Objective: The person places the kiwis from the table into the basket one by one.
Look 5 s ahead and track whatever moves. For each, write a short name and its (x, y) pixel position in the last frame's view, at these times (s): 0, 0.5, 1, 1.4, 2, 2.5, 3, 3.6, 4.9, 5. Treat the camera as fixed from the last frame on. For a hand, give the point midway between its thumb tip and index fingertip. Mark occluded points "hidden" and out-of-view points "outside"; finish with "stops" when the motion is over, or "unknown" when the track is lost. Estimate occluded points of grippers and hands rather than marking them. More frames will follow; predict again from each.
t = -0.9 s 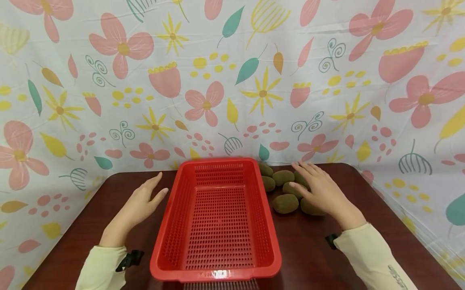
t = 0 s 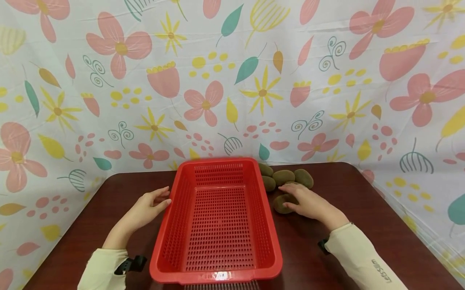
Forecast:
brown kiwi: (285, 204) (285, 204) (284, 204) (284, 204) (283, 204) (285, 201) (287, 195) (287, 187) (256, 160) (252, 159)
right hand: (289, 196) (289, 202) (291, 203) (290, 204) (289, 204) (291, 201) (294, 194) (292, 186) (262, 161) (258, 160)

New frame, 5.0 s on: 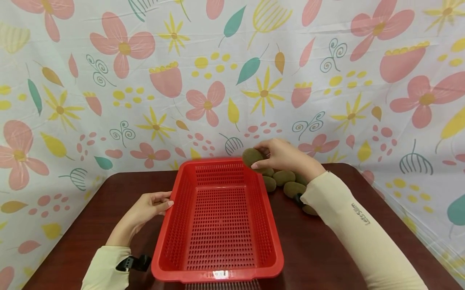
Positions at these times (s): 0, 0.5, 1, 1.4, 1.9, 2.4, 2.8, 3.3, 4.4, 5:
brown kiwi: (254, 159) (232, 156) (214, 158) (207, 171) (202, 185) (205, 197) (207, 199) (206, 200) stops
right hand: (260, 160) (237, 155) (218, 159) (212, 176) (209, 190) (211, 199) (211, 199) (215, 196) (219, 174) (236, 161)

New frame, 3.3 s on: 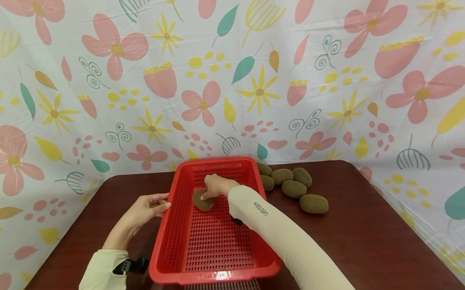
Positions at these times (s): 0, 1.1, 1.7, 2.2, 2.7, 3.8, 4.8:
right hand: (213, 197) (216, 174) (233, 160) (266, 158) (297, 170) (317, 192) (317, 204)

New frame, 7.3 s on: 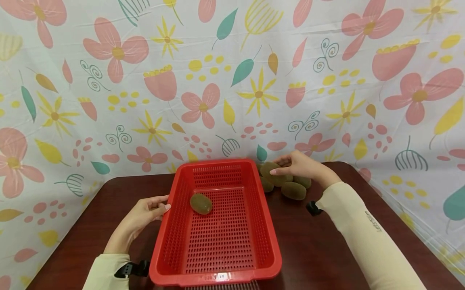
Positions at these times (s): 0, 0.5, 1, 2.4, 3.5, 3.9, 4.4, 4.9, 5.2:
brown kiwi: (273, 173) (260, 166) (246, 160) (216, 179) (220, 196) stops
right hand: (279, 168) (266, 160) (251, 155) (224, 179) (223, 193) (224, 191) (228, 190) (232, 186) (231, 176)

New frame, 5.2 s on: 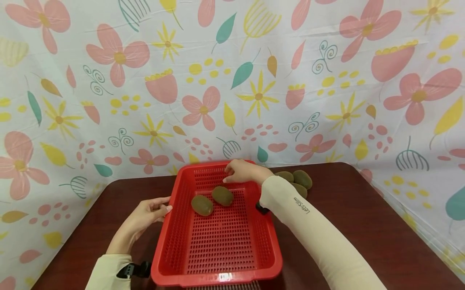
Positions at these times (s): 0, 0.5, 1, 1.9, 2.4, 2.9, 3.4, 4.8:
brown kiwi: (299, 190) (299, 190) (299, 190) (299, 190) (294, 192) (293, 194) (294, 195) (285, 179)
right hand: (232, 177) (248, 165) (278, 168) (299, 180) (297, 184) (297, 189) (296, 190) (291, 172)

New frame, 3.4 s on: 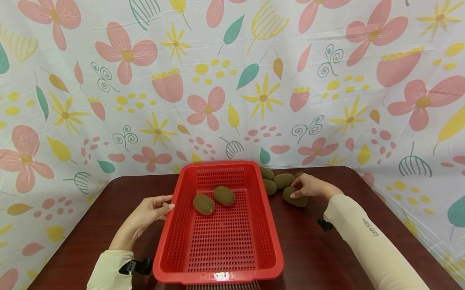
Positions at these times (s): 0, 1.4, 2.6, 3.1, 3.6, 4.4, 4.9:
brown kiwi: (296, 197) (288, 181) (249, 166) (224, 171) (205, 188) (200, 216) (199, 229)
right hand: (298, 192) (293, 174) (253, 161) (228, 166) (208, 186) (205, 214) (203, 222)

